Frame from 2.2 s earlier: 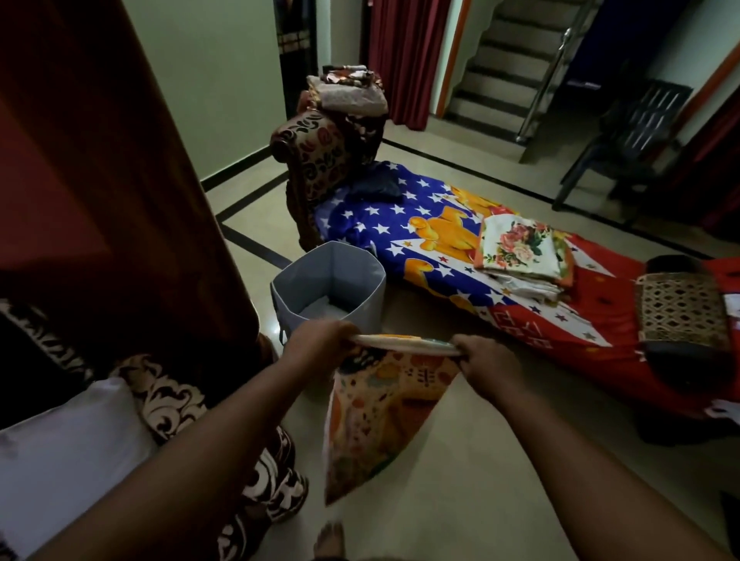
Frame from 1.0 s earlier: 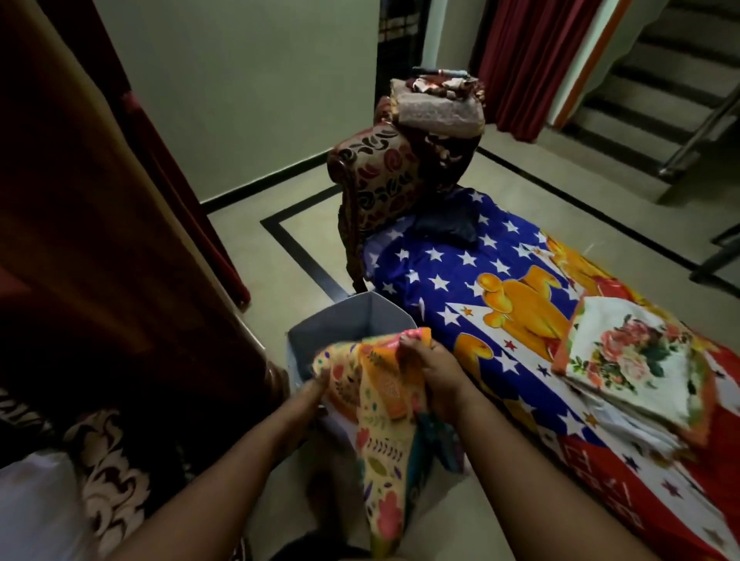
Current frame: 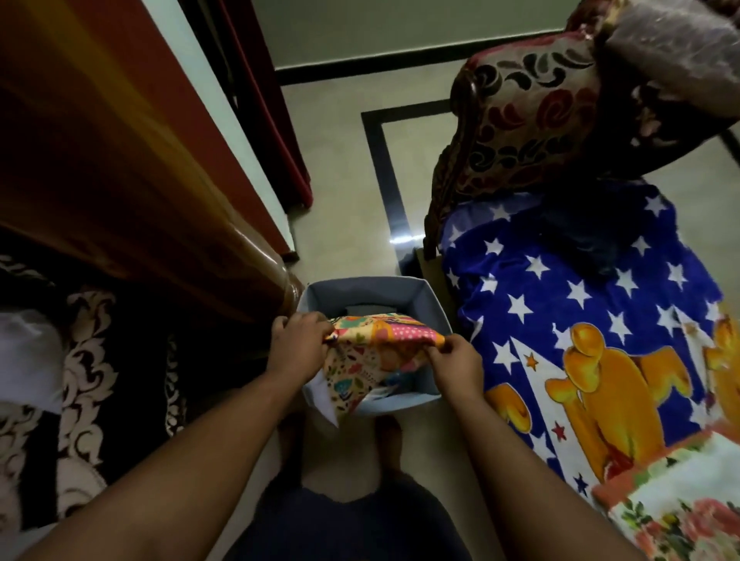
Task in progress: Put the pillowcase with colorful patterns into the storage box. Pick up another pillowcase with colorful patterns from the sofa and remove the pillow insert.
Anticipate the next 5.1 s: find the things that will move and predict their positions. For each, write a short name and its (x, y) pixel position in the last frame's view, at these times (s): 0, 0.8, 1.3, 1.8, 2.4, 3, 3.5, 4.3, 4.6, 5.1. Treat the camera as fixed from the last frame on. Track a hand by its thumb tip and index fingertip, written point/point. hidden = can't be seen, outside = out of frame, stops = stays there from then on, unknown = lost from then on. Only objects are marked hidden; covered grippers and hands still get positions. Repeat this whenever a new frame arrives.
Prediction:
orange patterned pillowcase: (370, 356) (357, 392) hidden hidden hidden hidden hidden hidden hidden hidden
left hand: (326, 340)/(333, 325) (303, 372)/(285, 367) outside unknown
right hand: (430, 346)/(433, 344) (360, 352)/(364, 336) outside outside outside outside outside outside outside outside

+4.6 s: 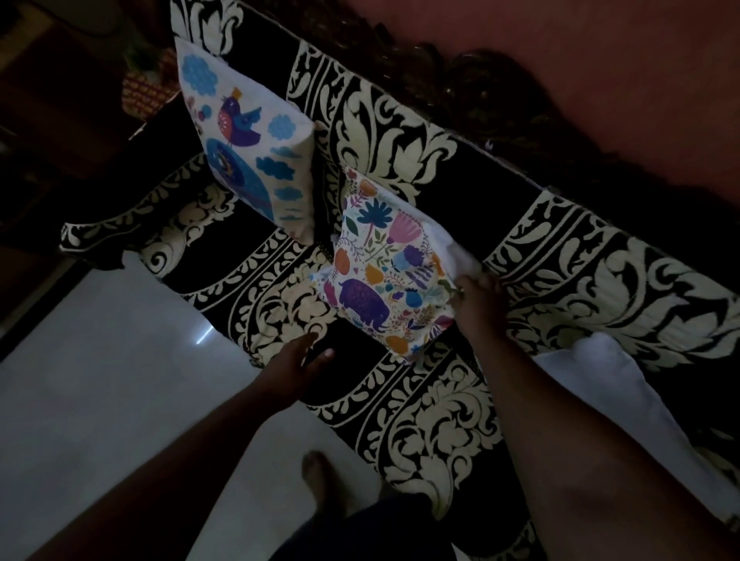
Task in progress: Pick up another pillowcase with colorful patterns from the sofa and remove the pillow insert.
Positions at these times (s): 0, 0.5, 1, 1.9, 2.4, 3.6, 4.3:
white pillowcase with colorful floral print: (391, 268) (339, 348) (304, 408) (276, 331) (243, 381) (233, 363) (280, 363)
white pillow insert: hidden hidden hidden (282, 370) (218, 389) hidden hidden
left hand: (332, 351)/(316, 334) (333, 338)/(313, 345) (267, 372)/(275, 385) (213, 347)/(222, 280) (175, 239)/(198, 230) (160, 334)/(174, 286) (142, 250)/(148, 267)
right hand: (458, 301)/(458, 292) (319, 377)/(316, 360) (329, 426)/(373, 434) (272, 372)/(316, 338) (227, 452)/(242, 408) (203, 365)/(237, 350) (176, 440)/(177, 441)

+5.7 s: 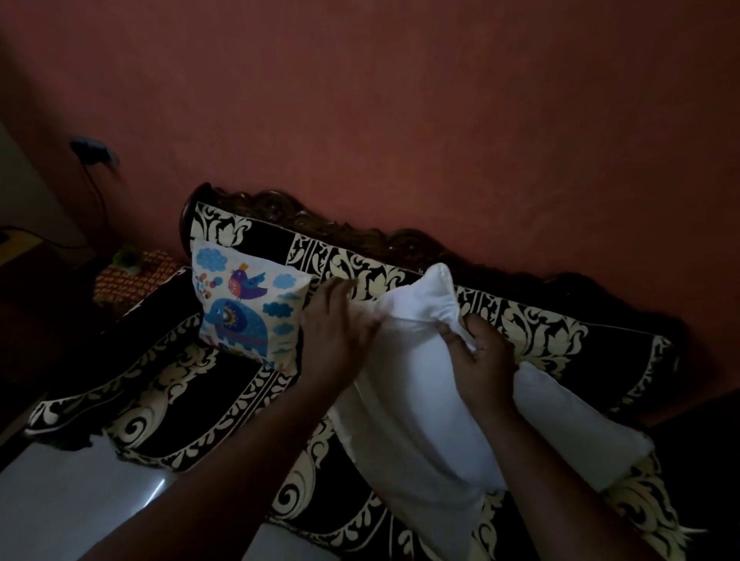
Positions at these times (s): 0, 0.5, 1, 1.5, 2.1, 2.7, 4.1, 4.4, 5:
white pillowcase with colorful floral print: (382, 445) (372, 413) (347, 427) (349, 350) (312, 333) (313, 364) (274, 400) (309, 388) (364, 405)
white pillow insert: (428, 376) (394, 336) (396, 350) (413, 327) (430, 312) (414, 352) (420, 417) (406, 412) (411, 386)
left hand: (377, 315)/(354, 291) (415, 352)/(389, 376) (388, 336)/(381, 350) (317, 395)/(329, 409) (248, 384)/(250, 401) (300, 304)/(304, 310) (277, 342)/(280, 356) (280, 350)/(284, 360) (355, 349)/(358, 362)
right hand: (442, 322)/(465, 349) (410, 298)/(421, 310) (405, 367)/(424, 358) (430, 329)/(445, 324) (470, 309)/(477, 292) (428, 395)/(437, 344) (435, 366)/(447, 374) (426, 358)/(423, 361) (397, 424)/(406, 412)

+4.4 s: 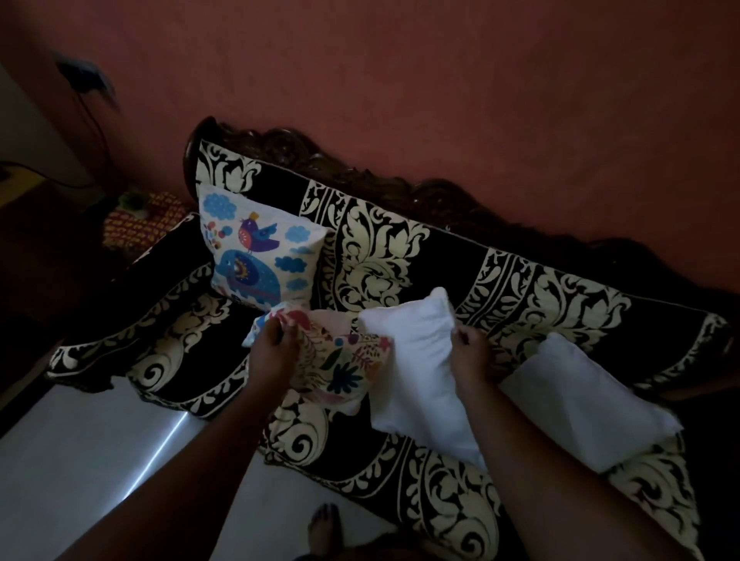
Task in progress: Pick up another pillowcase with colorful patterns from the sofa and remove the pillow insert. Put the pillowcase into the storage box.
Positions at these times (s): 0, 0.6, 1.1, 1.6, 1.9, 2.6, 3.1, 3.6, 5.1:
white pillowcase with colorful floral print: (324, 359) (383, 379) (533, 480) outside outside outside outside outside outside
white pillow insert: (422, 376) (429, 347) stops
left hand: (292, 318)/(297, 327) (377, 327)/(379, 339) (553, 466)/(529, 396) outside outside outside outside outside outside
right hand: (452, 330)/(448, 333) (417, 401)/(426, 387) (626, 468)/(643, 503) outside unknown

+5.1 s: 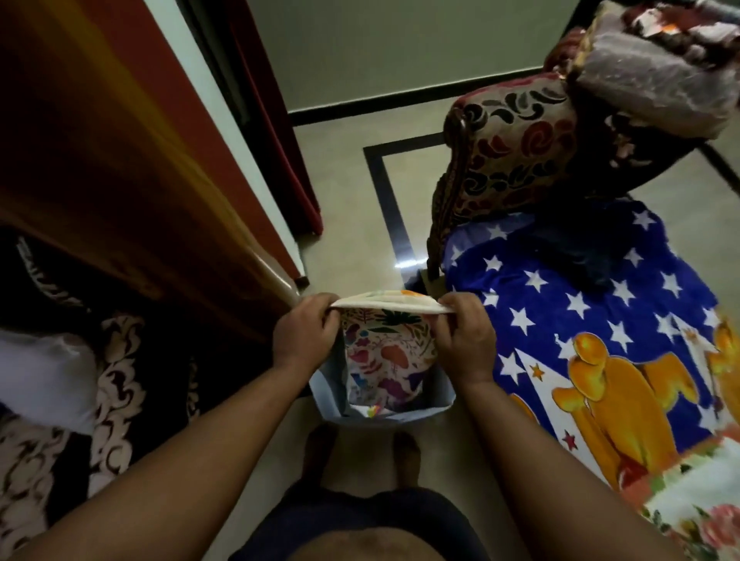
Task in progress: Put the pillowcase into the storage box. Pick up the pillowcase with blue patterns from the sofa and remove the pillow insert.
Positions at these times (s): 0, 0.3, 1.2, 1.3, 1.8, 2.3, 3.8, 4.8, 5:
white pillowcase with colorful floral print: (388, 350) (391, 342) (338, 461) (338, 461) hidden hidden hidden hidden hidden
left hand: (333, 311)/(335, 301) (349, 332)/(350, 324) (112, 516)/(109, 475) outside unknown
right hand: (439, 313)/(441, 304) (439, 324)/(439, 318) (228, 434)/(236, 402) (100, 510)/(122, 454) unknown

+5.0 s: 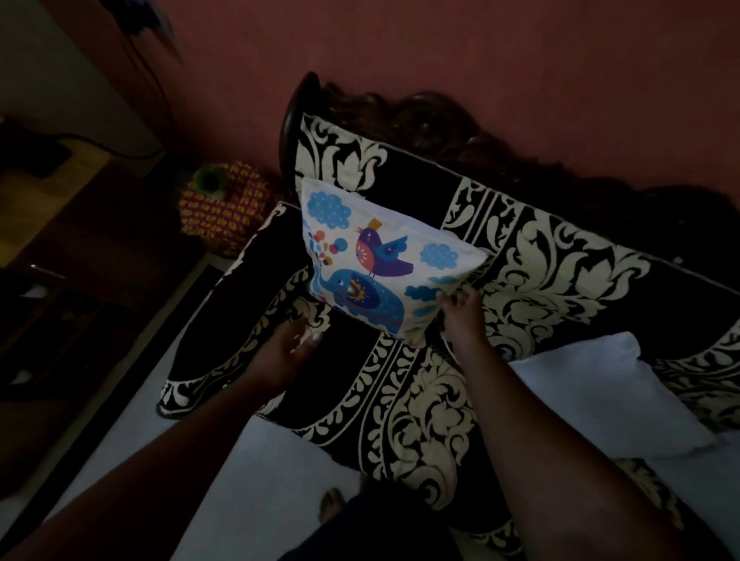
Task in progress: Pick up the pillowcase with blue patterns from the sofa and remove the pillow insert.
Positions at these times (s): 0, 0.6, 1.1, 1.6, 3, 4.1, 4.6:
pillowcase with blue elephant and bird print: (379, 264) (339, 272) (324, 305) (346, 335) (305, 349) (308, 309) (299, 326)
white pillow insert: hidden hidden hidden hidden (312, 333) (291, 255) (263, 250)
left hand: (317, 334)/(307, 321) (342, 323)/(338, 327) (328, 344)/(324, 330) (295, 373)/(297, 348) (262, 247)/(262, 251) (247, 220)/(228, 173) (200, 220)/(208, 222)
right hand: (438, 293)/(458, 287) (403, 298)/(404, 298) (356, 347)/(355, 349) (323, 378)/(343, 382) (317, 304)/(324, 313) (301, 264)/(296, 252) (303, 249)/(313, 240)

